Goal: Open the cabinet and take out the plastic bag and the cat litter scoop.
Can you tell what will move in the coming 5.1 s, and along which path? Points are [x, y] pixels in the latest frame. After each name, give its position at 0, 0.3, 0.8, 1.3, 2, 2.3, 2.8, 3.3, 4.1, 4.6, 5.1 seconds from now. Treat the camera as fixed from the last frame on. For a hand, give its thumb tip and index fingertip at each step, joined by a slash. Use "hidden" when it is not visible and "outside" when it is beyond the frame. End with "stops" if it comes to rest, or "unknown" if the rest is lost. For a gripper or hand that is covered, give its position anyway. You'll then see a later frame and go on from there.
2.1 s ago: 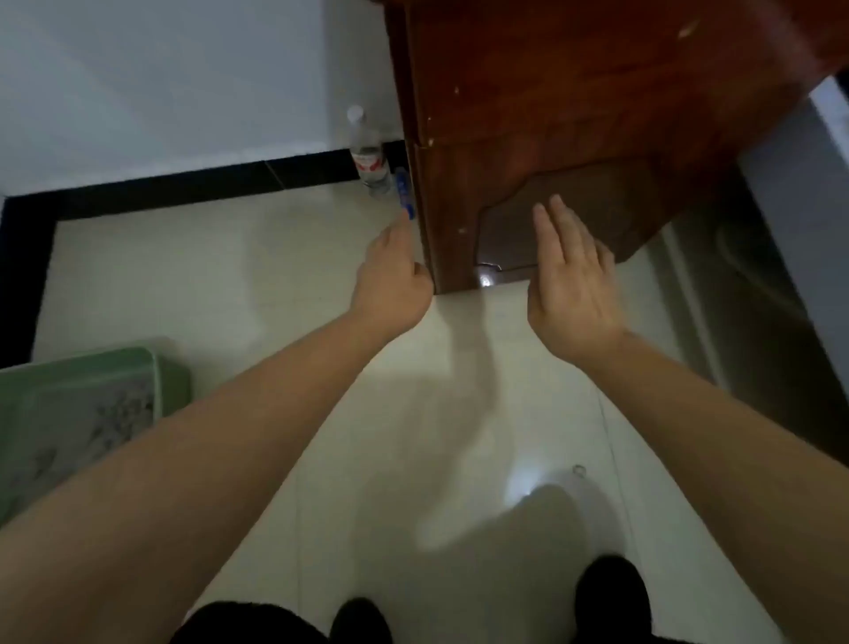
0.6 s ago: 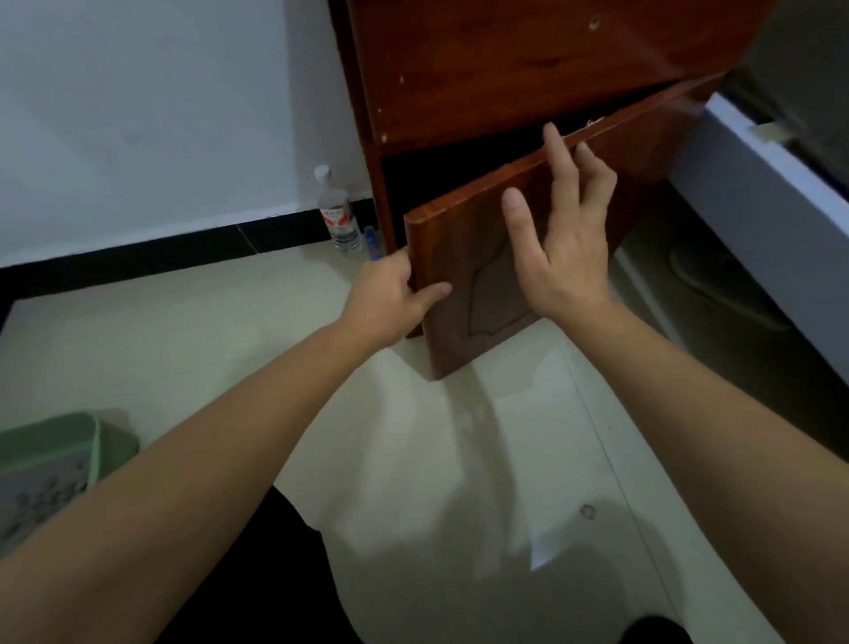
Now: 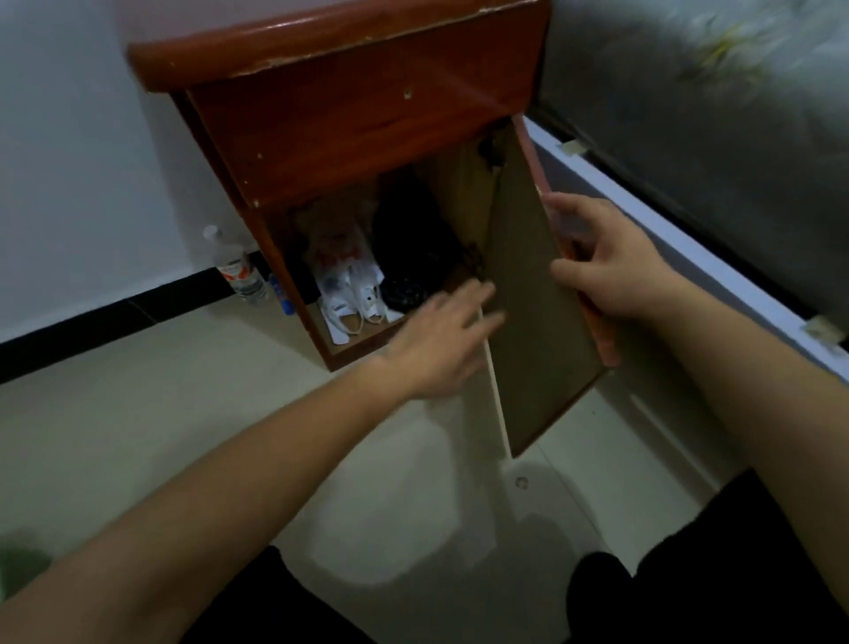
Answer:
red-brown wooden cabinet door: [537, 292] [601, 273] [601, 285] [556, 257] stops
translucent plastic bag with red print: [337, 252] [337, 252] [337, 252] [337, 252] [337, 252] [345, 267] [361, 297] [346, 389] [320, 418] [288, 481] [350, 478]
white slotted litter scoop: hidden hidden hidden hidden hidden hidden hidden [337, 275] [363, 360] [358, 429] [401, 443]
left hand: [483, 356]/[499, 304] [368, 203]/[372, 114] [335, 208]/[368, 139] [333, 314]/[322, 269] [364, 358]/[355, 319] [364, 351]/[352, 331] [348, 345]/[342, 346] [327, 436]/[323, 435] [318, 470]/[322, 484] [302, 563]/[264, 540] [345, 356]/[322, 364]
right hand: [547, 262]/[541, 199] [652, 235]/[641, 160] [565, 220]/[578, 154] [457, 296]/[447, 282] [374, 276]/[358, 248] [360, 283]/[350, 284] [387, 315]/[379, 314] [352, 308]/[370, 311] [392, 392]/[410, 396] [394, 446]/[398, 438] [502, 266]/[493, 248]

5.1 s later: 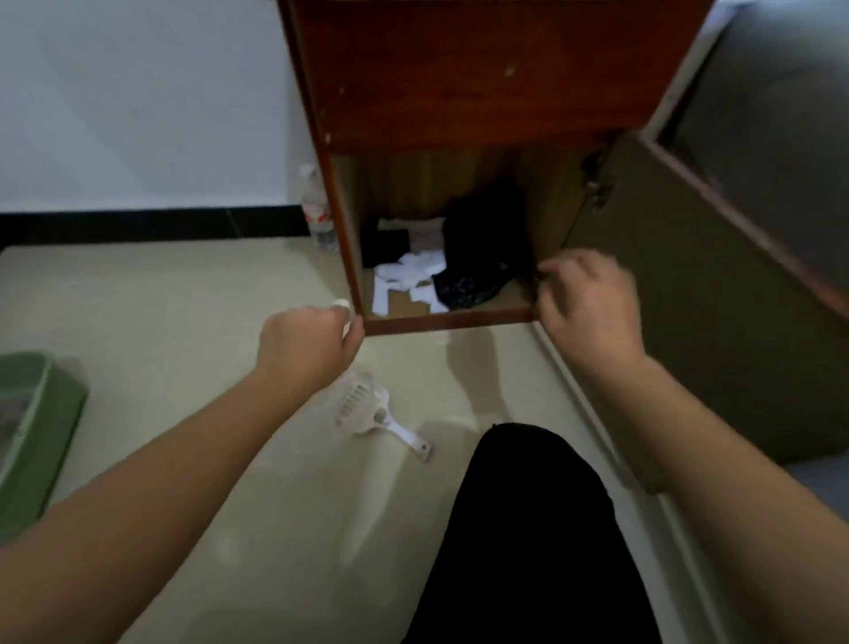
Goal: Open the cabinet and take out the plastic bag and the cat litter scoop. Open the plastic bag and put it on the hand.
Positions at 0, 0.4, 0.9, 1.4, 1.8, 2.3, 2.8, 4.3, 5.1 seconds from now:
red-brown wooden cabinet door: [710, 325] [689, 323] [644, 335] [496, 306] [465, 280] [482, 248] [481, 234] [239, 341] hidden
translucent plastic bag with red print: [305, 425] [375, 335] [354, 393] [341, 418] [348, 400] [352, 375] [357, 351] [11, 388] outside
white slotted litter scoop: [377, 414] [377, 414] [377, 414] [377, 414] [377, 414] [377, 414] [377, 414] [1, 434] outside
left hand: [357, 316]/[337, 316] [385, 215]/[363, 246] [314, 336]/[300, 357] [379, 410]/[412, 360] [376, 320]/[371, 316] [360, 274]/[357, 266] [385, 287]/[376, 246] outside outside
right hand: [546, 286]/[545, 264] [697, 237]/[743, 250] [682, 261]/[708, 255] [512, 213]/[554, 218] [475, 174]/[534, 190] [456, 262]/[483, 209] [459, 256]/[468, 211] [69, 437]/[103, 426] outside

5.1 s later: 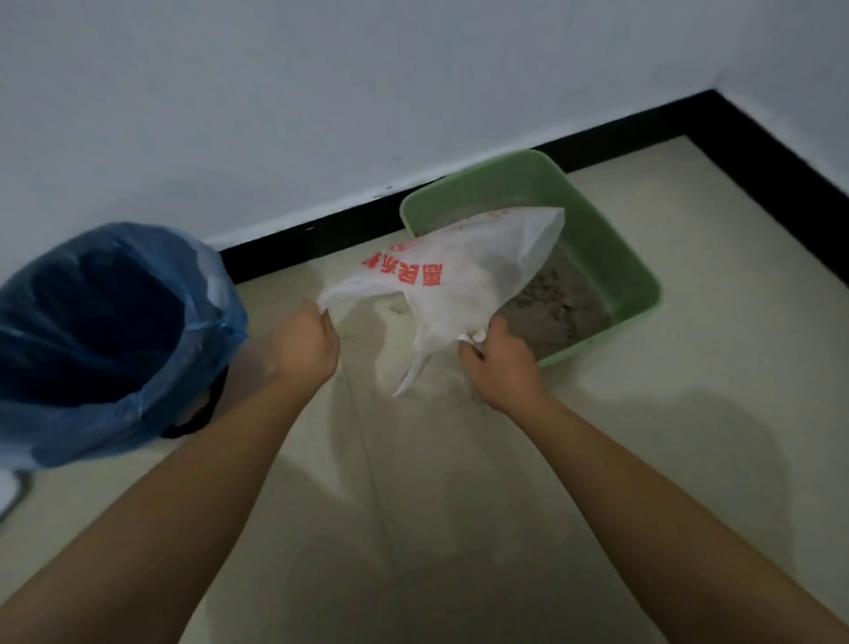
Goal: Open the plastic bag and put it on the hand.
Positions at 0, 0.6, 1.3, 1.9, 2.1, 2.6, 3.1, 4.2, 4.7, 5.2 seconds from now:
translucent plastic bag with red print: [464, 272] [423, 363] [399, 343] [384, 327] [363, 350] [384, 348] [378, 368] [406, 369] [398, 374] [406, 411]
white slotted litter scoop: [474, 337] [453, 429] [481, 447] [461, 449] [471, 497] stops
left hand: [322, 308]/[314, 323] [321, 431]/[316, 444] [294, 425]/[294, 444] [317, 391]/[305, 393] [345, 387]/[328, 389] [358, 390]/[342, 387] [335, 394]/[338, 380] [368, 392]/[365, 378] [354, 381]/[348, 387] [376, 479]/[347, 386]
right hand: [464, 341]/[486, 334] [448, 428]/[459, 410] [379, 434]/[424, 362] [519, 421]/[519, 398] [547, 407]/[542, 402] [449, 375]/[446, 373] [418, 389]/[404, 367] [453, 394]/[436, 388] [441, 380]/[414, 359] [456, 467]/[428, 368]

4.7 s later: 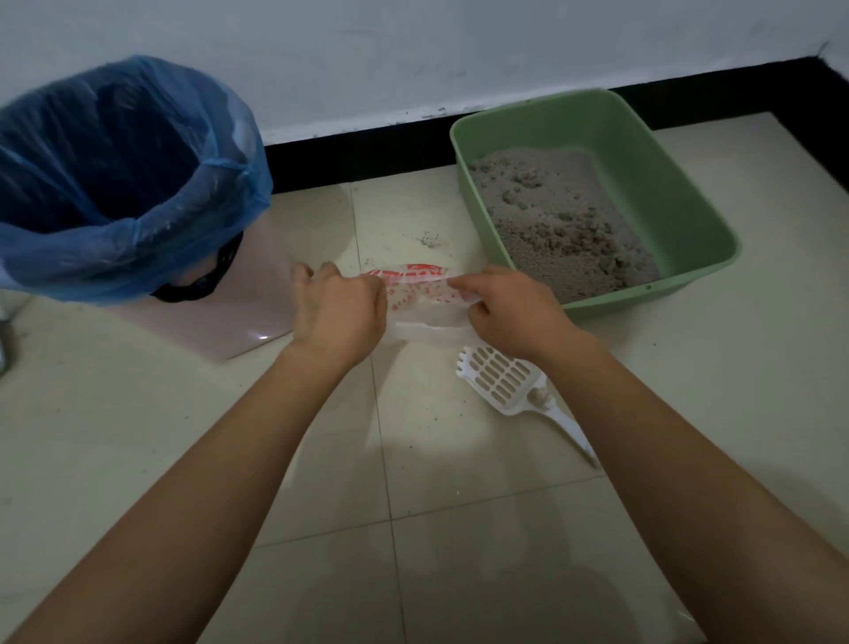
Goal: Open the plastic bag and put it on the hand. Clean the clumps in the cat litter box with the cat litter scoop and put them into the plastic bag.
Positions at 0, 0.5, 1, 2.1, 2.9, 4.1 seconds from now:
translucent plastic bag with red print: [422, 303] [422, 351] [406, 343] [436, 289] [386, 316] [386, 316]
white slotted litter scoop: [520, 389] [520, 389] [520, 389] [640, 321] [663, 255] [780, 263]
green cat litter box: [586, 206] [586, 206] [586, 206] [586, 206] [597, 233] [625, 249]
left hand: [380, 282]/[370, 294] [383, 406]/[365, 303] [385, 389]/[343, 322] [409, 272]/[388, 260] [507, 286]/[484, 271] [500, 271]/[477, 291]
right hand: [477, 296]/[448, 273] [475, 403]/[458, 294] [456, 345]/[463, 303] [637, 350]/[659, 355] [628, 299]/[653, 300] [675, 250]/[719, 245]

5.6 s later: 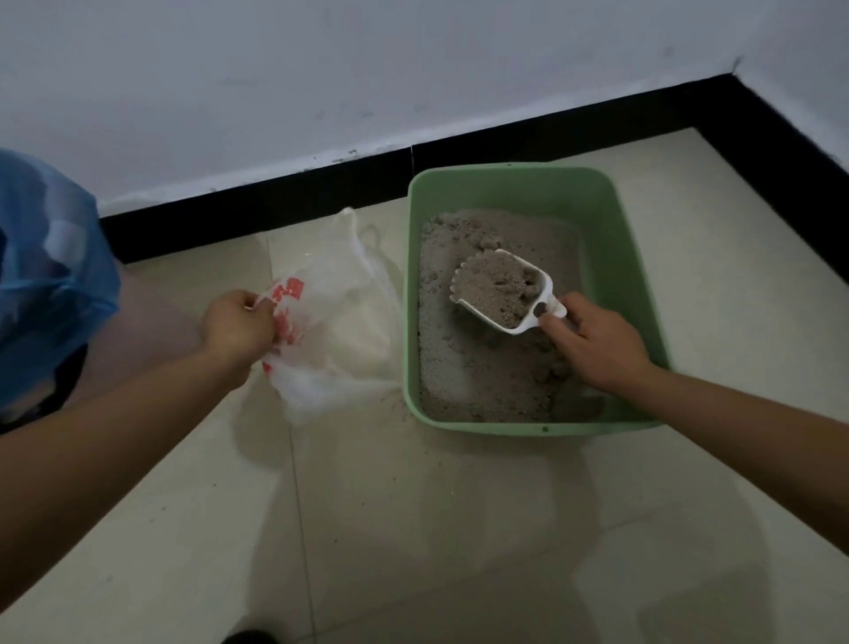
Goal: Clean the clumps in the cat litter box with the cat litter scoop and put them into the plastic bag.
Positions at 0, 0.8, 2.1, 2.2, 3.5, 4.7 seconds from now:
translucent plastic bag with red print: [338, 332] [337, 372] [340, 377] [334, 380] [343, 363] [343, 363]
white slotted litter scoop: [511, 295] [503, 309] [462, 314] [428, 326] [590, 291] [503, 300]
left hand: [266, 297]/[273, 311] [289, 323]/[293, 325] [292, 318]/[299, 334] [288, 318]/[295, 335] [395, 301]/[360, 266] [416, 309]/[399, 280]
right hand: [546, 312]/[565, 330] [541, 326]/[559, 335] [497, 328]/[517, 343] [461, 331]/[494, 350] [614, 282]/[647, 277] [535, 309]/[543, 330]

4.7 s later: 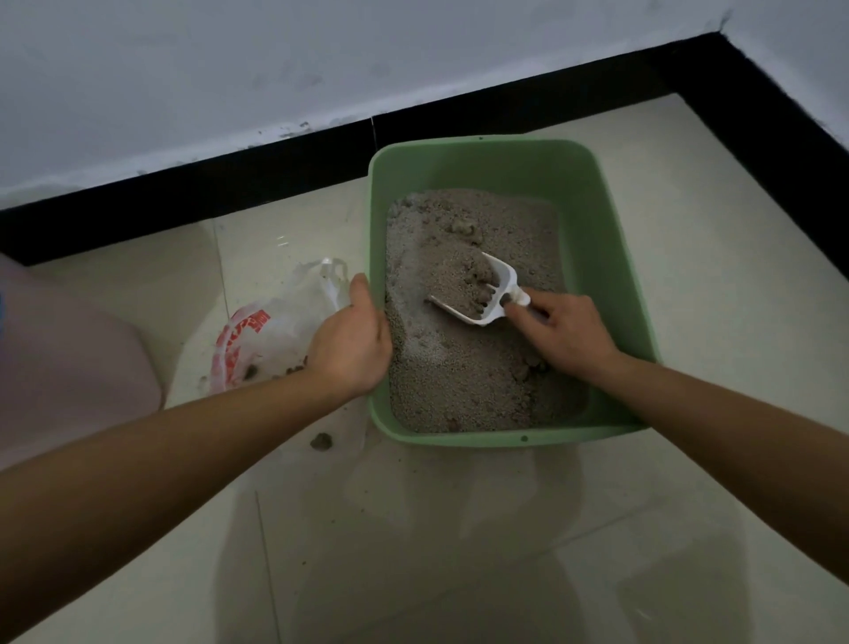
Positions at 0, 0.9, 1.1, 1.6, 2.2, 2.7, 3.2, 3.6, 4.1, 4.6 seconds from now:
translucent plastic bag with red print: [285, 352] [283, 387] [280, 393] [280, 397] [279, 395] [276, 392] [284, 383] [280, 354] stops
white slotted litter scoop: [478, 292] [483, 253] [476, 267] [494, 273] [426, 294] [288, 341] [383, 260] [557, 332] [573, 293] [592, 342]
left hand: [381, 307]/[361, 273] [237, 314]/[229, 320] [231, 306]/[225, 311] [249, 305]/[239, 309] [235, 301]/[233, 311] [223, 302]/[231, 310] [233, 303]/[224, 303] [393, 342]/[354, 299] [383, 356]/[363, 339] [386, 355]/[370, 341]
right hand: [512, 302]/[522, 324] [529, 277]/[514, 263] [529, 282]/[514, 270] [541, 294]/[526, 275] [470, 306]/[470, 335] [330, 325]/[347, 345] [408, 262]/[417, 236] [568, 311]/[597, 302] [601, 295]/[622, 276] [592, 314]/[631, 302]

